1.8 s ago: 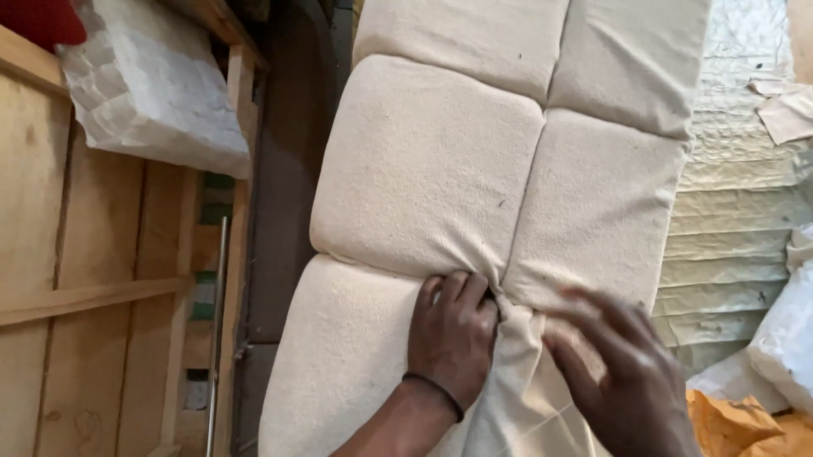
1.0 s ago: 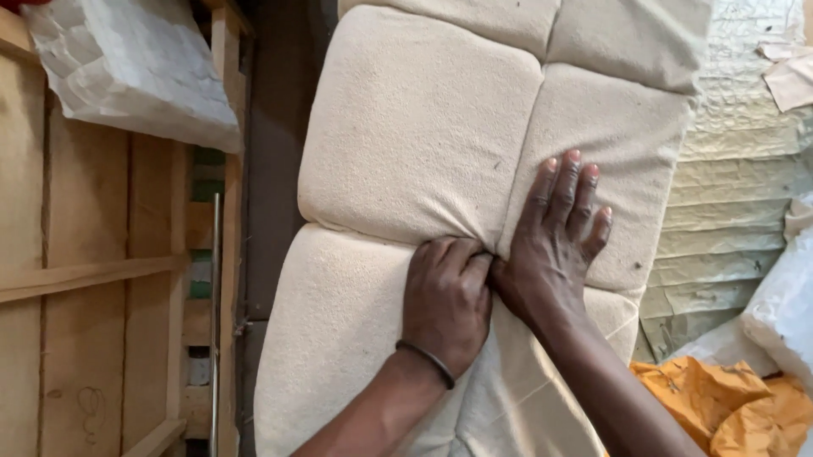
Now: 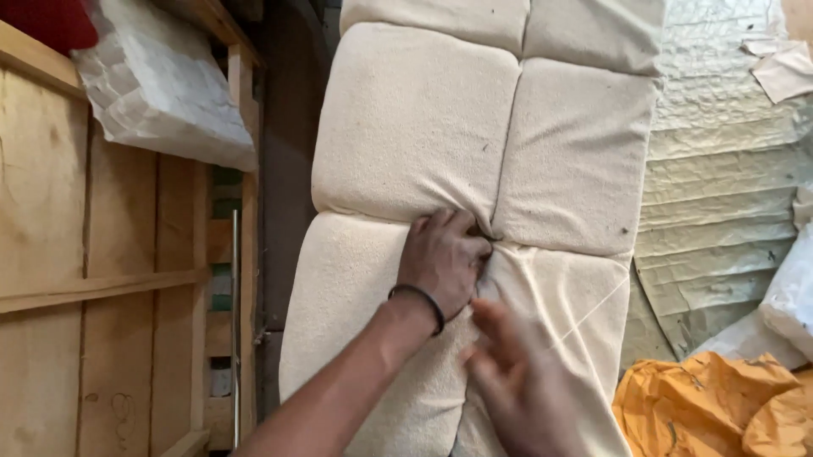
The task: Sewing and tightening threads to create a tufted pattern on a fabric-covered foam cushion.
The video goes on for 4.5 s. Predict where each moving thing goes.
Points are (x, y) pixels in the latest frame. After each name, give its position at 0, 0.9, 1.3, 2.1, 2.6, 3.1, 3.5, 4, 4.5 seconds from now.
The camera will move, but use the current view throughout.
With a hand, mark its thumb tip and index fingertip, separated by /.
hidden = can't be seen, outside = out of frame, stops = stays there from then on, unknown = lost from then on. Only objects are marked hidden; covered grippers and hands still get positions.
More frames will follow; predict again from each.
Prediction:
cream fabric-covered tufted cushion: (483, 178) (483, 193) (491, 180) (506, 57) (503, 54) (499, 59) (500, 69) (506, 65) (499, 61)
left hand: (481, 260)/(489, 253) (486, 242)/(495, 240) (489, 263)/(494, 250) (329, 46)/(344, 40) (368, 73)/(357, 29) (397, 119)/(386, 58) (524, 154)/(527, 95) (514, 129)/(521, 88) (507, 125)/(517, 84)
right hand: (471, 351)/(485, 305) (446, 392)/(473, 316) (500, 399)/(498, 344) (475, 110)/(523, 103) (521, 97)/(528, 115) (539, 86)/(536, 105) (575, 128)/(578, 130) (543, 123)/(548, 137) (444, 147)/(503, 114)

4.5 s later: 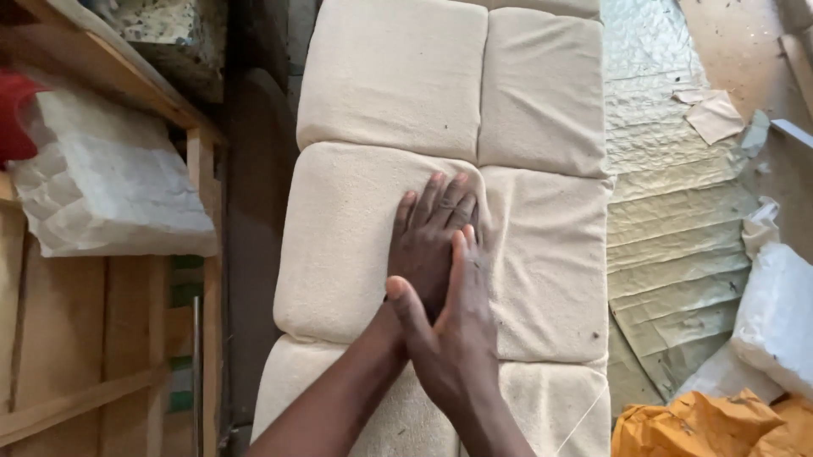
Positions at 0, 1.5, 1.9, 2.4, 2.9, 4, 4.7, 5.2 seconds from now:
cream fabric-covered tufted cushion: (457, 178) (471, 192) (477, 187) (473, 178) (468, 171) (468, 172) (466, 172) (473, 204)
left hand: (473, 229)/(478, 190) (307, 238)/(304, 205) (403, 288)/(384, 238) (479, 331)/(488, 259) (482, 197)/(480, 167) (478, 131)/(477, 128) (465, 137)/(469, 139) (479, 142)/(468, 149)
right hand: (408, 279)/(466, 231) (500, 276)/(466, 266) (497, 284)/(473, 269) (517, 281)/(461, 278) (493, 185)/(517, 183) (422, 191)/(469, 144) (441, 186)/(453, 174) (505, 124)/(447, 146)

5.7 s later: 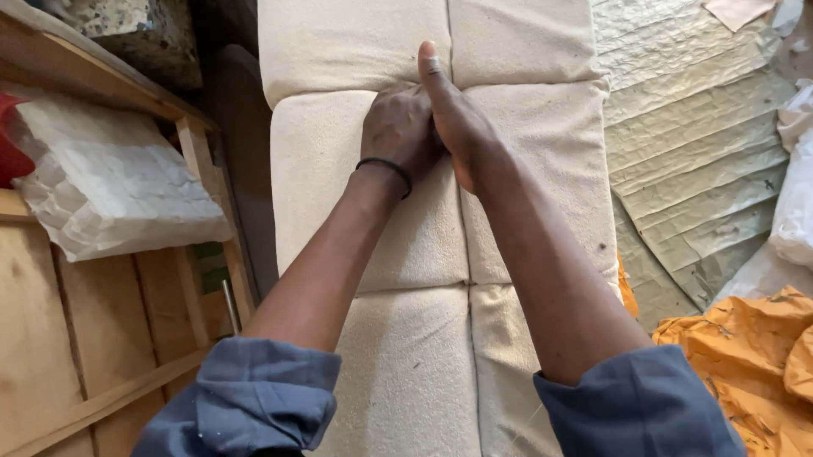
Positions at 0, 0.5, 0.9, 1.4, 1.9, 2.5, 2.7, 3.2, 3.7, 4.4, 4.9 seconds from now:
cream fabric-covered tufted cushion: (438, 146) (444, 167) (447, 169) (446, 169) (440, 119) (435, 98) (440, 88) (435, 50) (434, 32) (429, 22) (430, 55)
left hand: (434, 108)/(436, 110) (442, 101)/(440, 92) (445, 99)/(436, 98) (443, 104)/(437, 98) (440, 103)/(441, 74) (397, 128)/(397, 105) (267, 92)/(252, 80) outside outside outside (418, 20)/outside
right hand: (423, 45)/(402, 74) (458, 48)/(436, 96) (454, 56)/(449, 107) (453, 105)/(420, 101) (450, 137)/(443, 145) (381, 93)/(428, 79) (429, 64)/(458, 58) outside/(453, 16) outside/(462, 14) (426, 53)/(442, 67) (456, 26)/(467, 35)

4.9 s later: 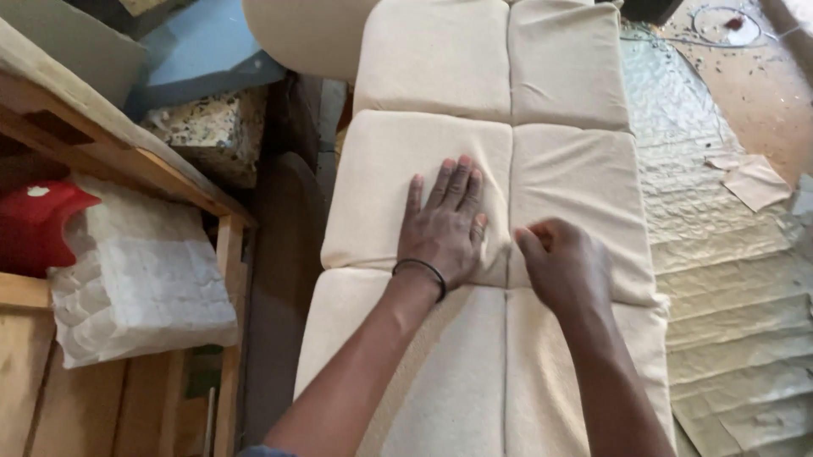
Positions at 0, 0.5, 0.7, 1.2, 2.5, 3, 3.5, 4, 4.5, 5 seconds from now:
cream fabric-covered tufted cushion: (489, 248) (493, 247) (492, 257) (494, 256) (495, 264) (493, 250) (485, 229) (488, 202) (492, 202) (496, 211)
left hand: (484, 220)/(479, 176) (487, 217)/(480, 173) (486, 217)/(479, 173) (487, 272)/(490, 228) (505, 243)/(503, 214) (509, 255)/(506, 215) (335, 146)/(339, 134) (357, 142)/(358, 122) (379, 146)/(386, 115) (497, 168)/(489, 132)
right hand: (519, 230)/(526, 235) (498, 274)/(515, 276) (488, 269)/(501, 278) (506, 278)/(521, 279) (516, 250)/(569, 190) (516, 268)/(562, 198) (514, 171)/(528, 171) (495, 140)/(517, 156) (490, 129)/(508, 146) (522, 122)/(529, 131)

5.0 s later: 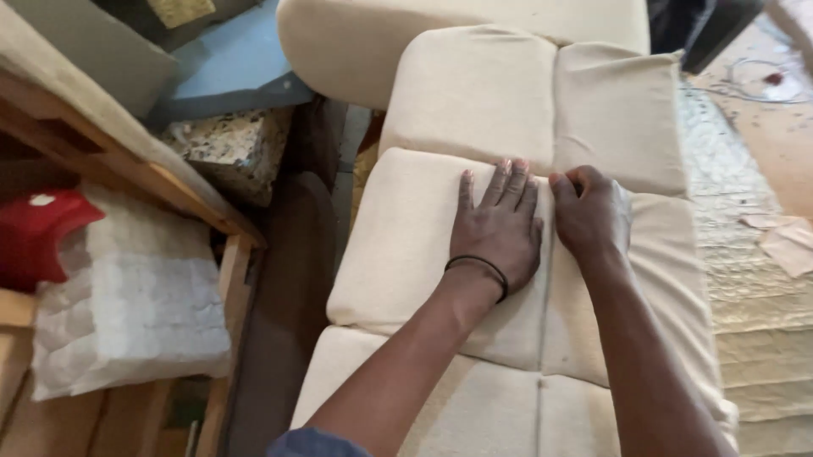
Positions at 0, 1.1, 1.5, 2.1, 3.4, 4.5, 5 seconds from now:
cream fabric-covered tufted cushion: (521, 267) (513, 272) (514, 272) (520, 281) (518, 305) (528, 277) (515, 243)
left hand: (527, 221)/(520, 180) (527, 222)/(532, 172) (533, 226)/(534, 171) (535, 210)/(539, 168) (485, 400)/(470, 362) (409, 322)/(413, 297) (431, 170)/(420, 165)
right hand: (557, 172)/(564, 182) (486, 173)/(533, 178) (458, 156)/(492, 169) (531, 129)/(508, 157) (492, 222)/(538, 208) (466, 342)/(468, 354) (473, 195)/(505, 173)

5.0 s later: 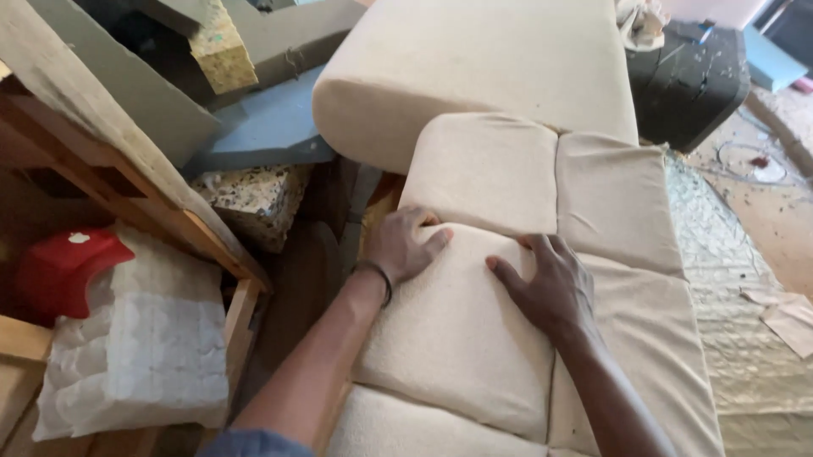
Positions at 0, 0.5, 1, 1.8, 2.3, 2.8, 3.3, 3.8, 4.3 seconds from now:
cream fabric-covered tufted cushion: (527, 311) (520, 351) (528, 452) (522, 383) (506, 319) (503, 325) (502, 323) (500, 342) (531, 451)
left hand: (449, 236)/(438, 229) (488, 312)/(473, 266) outside (626, 382)/(594, 322) (640, 303)/(634, 276) (665, 318)/(645, 284) (630, 305)/(620, 265) (628, 295)/(580, 255) outside
right hand: (487, 262)/(517, 243) (498, 339)/(516, 295) outside (636, 380)/(658, 352) (657, 277)/(661, 285) (684, 278)/(695, 287) (676, 278)/(689, 289) (669, 282)/(701, 268) outside

